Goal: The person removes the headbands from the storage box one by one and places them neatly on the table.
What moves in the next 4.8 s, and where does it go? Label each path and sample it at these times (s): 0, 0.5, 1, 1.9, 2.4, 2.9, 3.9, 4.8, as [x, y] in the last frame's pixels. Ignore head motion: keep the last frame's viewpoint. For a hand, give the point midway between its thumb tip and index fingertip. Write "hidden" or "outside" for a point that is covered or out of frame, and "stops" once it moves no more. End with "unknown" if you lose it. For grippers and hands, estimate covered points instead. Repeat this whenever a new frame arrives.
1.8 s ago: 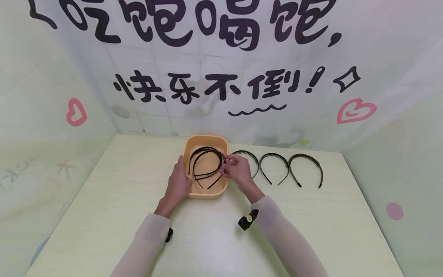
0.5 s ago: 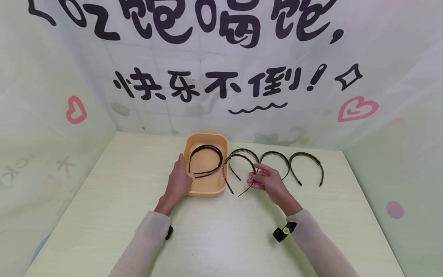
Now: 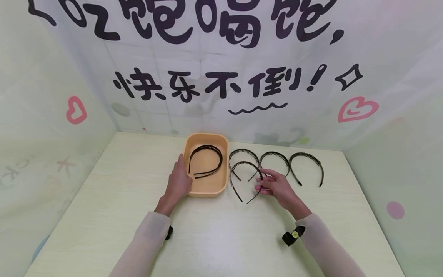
thin black toothed headband: [246, 181] [245, 192] [244, 199] stops
right hand: [253, 176] [253, 186] [252, 191] [254, 191] [255, 191] [251, 180] [214, 163] [203, 161]

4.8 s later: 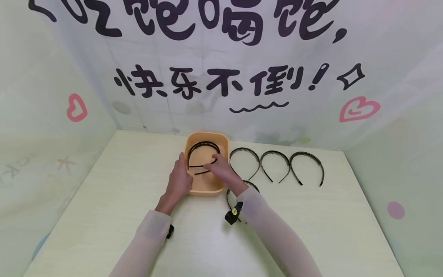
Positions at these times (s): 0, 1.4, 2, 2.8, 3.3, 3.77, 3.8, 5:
black wide-toothed headband: [204, 155] [204, 156] [207, 163] [221, 166] [225, 165] [234, 167] [235, 167] [270, 193]
right hand: [203, 159] [204, 154] [213, 152] [230, 156] [234, 160] [243, 161] [243, 161] [278, 188]

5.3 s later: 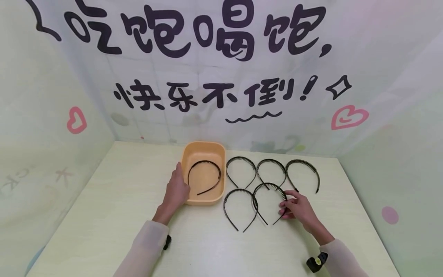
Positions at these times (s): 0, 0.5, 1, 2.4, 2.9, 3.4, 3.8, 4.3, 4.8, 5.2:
black wide-toothed headband: [269, 202] [275, 206] stops
right hand: [278, 197] [284, 202] [285, 203] [284, 203] [285, 199] [272, 188] [252, 180] [227, 174] [209, 175] [203, 176]

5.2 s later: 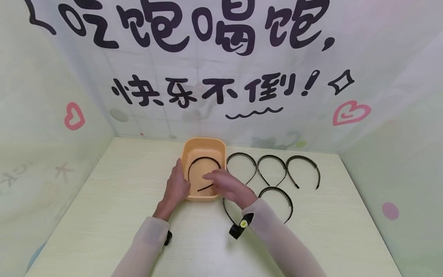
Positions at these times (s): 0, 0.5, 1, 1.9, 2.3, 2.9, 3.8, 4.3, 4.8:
slim black headband: [204, 172] [204, 171] [201, 166] [201, 161] [201, 165] [206, 165] [218, 166] [235, 168] [254, 173]
right hand: [203, 173] [203, 168] [203, 163] [202, 163] [206, 158] [212, 160] [228, 160] [244, 162] [263, 169]

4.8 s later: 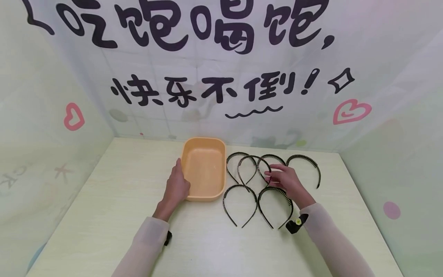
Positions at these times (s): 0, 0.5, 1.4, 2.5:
slim black headband: [254, 172] [268, 179] [294, 188] [312, 206]
right hand: [263, 168] [276, 173] [302, 184] [322, 200]

